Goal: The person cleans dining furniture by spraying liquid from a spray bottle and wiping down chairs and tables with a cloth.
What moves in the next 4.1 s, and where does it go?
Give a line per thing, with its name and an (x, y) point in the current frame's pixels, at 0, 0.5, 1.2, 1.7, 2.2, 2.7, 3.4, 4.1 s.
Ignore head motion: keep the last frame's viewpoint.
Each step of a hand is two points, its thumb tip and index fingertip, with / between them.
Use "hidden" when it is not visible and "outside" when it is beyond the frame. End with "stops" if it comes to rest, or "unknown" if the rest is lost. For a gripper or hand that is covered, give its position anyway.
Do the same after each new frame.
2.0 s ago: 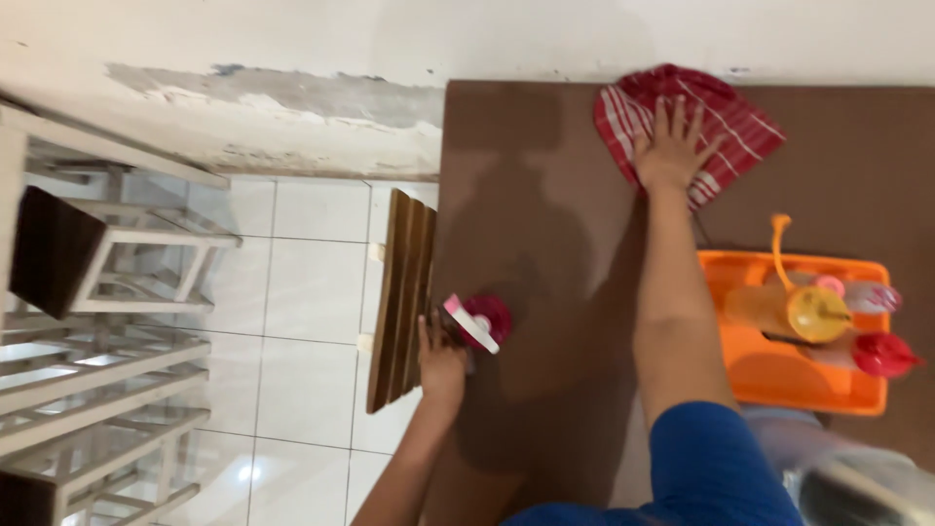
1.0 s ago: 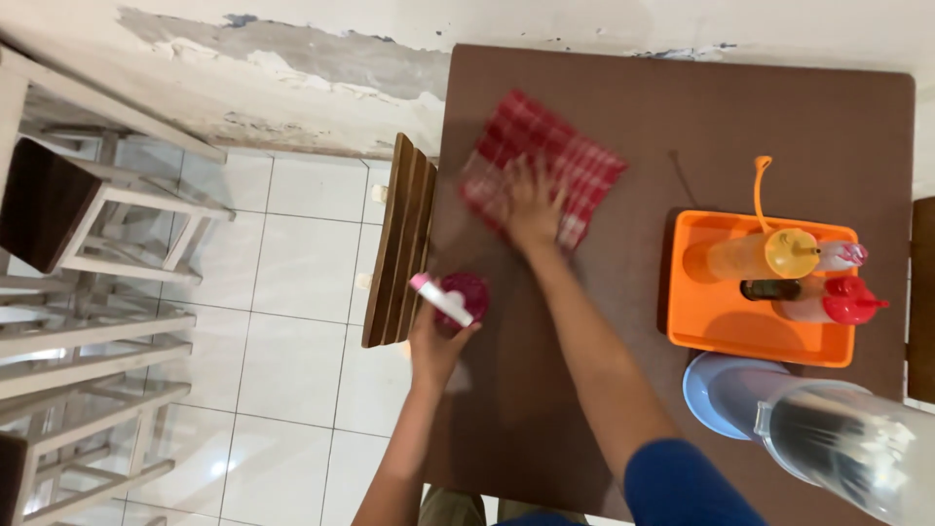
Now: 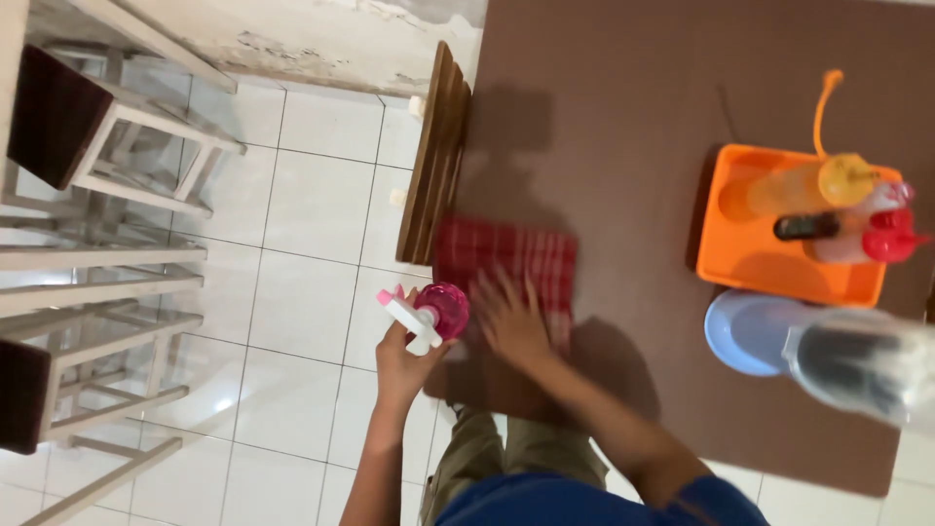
red checkered cloth: (505, 281) (517, 225) (566, 291) (504, 240) (623, 279) (652, 311) (536, 370) (835, 441)
pink spray bottle: (432, 313) (383, 389) (414, 399) (450, 335) (467, 334) (441, 414) (395, 435) (565, 393)
left hand: (455, 340)/(414, 292) (403, 415)/(361, 365) (433, 434)/(404, 377) (470, 365)/(442, 316) (481, 370)/(459, 323) (453, 454)/(437, 394) (413, 472)/(385, 416) (585, 437)/(554, 376)
right hand: (483, 324)/(475, 285) (469, 252)/(482, 215) (531, 307)/(542, 278) (475, 253)/(478, 219) (586, 299)/(614, 267) (606, 304)/(645, 277) (491, 382)/(513, 356) (776, 442)/(820, 428)

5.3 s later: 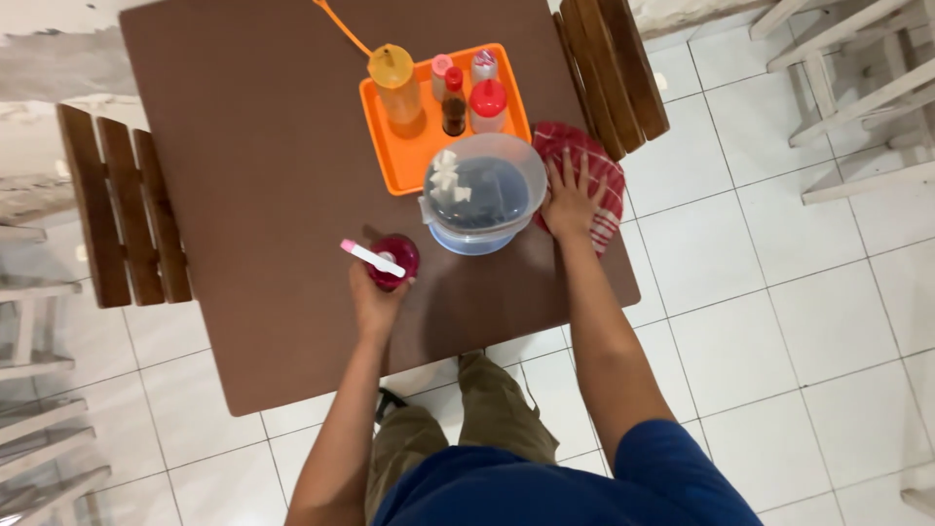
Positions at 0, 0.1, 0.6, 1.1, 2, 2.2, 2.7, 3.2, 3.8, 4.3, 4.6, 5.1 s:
red checkered cloth: (580, 183) (584, 187) (585, 245) (487, 316) (281, 63) (238, 26) (194, 113) (260, 321) outside outside outside outside
pink spray bottle: (389, 262) (388, 261) (385, 266) (234, 388) (182, 254) (170, 253) (169, 329) outside outside outside outside outside
left hand: (413, 281)/(371, 252) (413, 281)/(370, 252) (407, 291)/(362, 255) (270, 408)/(219, 371) (216, 264)/(154, 240) (204, 259)/(143, 240) (204, 327)/(138, 319) outside outside outside outside outside
right hand: (544, 188)/(550, 158) (543, 196)/(552, 164) (558, 252)/(575, 215) (450, 330)/(468, 301) (258, 99)/(250, 60) (209, 50)/(206, 17) (182, 158)/(159, 128) (259, 366)/(230, 348) outside outside outside outside

